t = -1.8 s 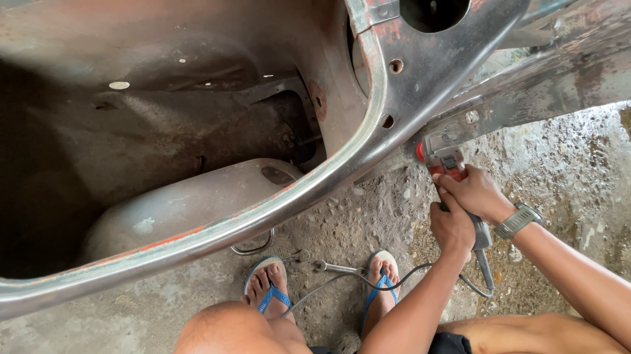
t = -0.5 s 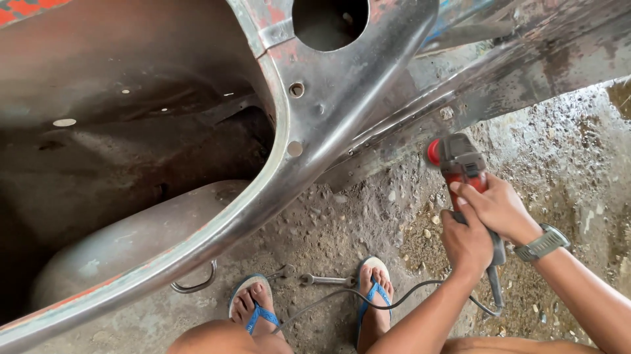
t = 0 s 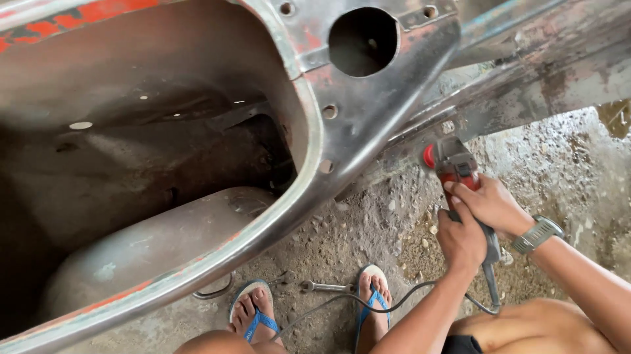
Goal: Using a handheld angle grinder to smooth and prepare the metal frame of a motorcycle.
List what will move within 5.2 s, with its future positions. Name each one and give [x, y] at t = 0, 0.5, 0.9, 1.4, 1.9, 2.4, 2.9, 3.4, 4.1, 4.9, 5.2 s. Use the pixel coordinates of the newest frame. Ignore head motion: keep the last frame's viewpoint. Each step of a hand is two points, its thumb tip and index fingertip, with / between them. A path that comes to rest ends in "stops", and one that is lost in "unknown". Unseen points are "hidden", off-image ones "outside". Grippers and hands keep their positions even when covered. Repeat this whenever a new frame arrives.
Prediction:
red and grey angle grinder: [461, 181] [466, 181] [462, 179] [456, 174] [465, 172] [502, 170] [481, 170] stops
left hand: [463, 196]/[467, 215] [468, 201]/[462, 216] [459, 194]/[452, 212] [455, 185]/[454, 219] [466, 185]/[465, 219] [492, 186]/[495, 223] [478, 181]/[481, 218] [476, 181]/[480, 219] [474, 178]/[481, 215] stops
right hand: [449, 192]/[460, 201] [458, 187]/[462, 198] [456, 183]/[459, 195] [446, 176]/[451, 190] [456, 176]/[458, 191] [495, 174]/[494, 184] [468, 177]/[473, 192] [465, 177]/[472, 192] [462, 176]/[469, 191] stops

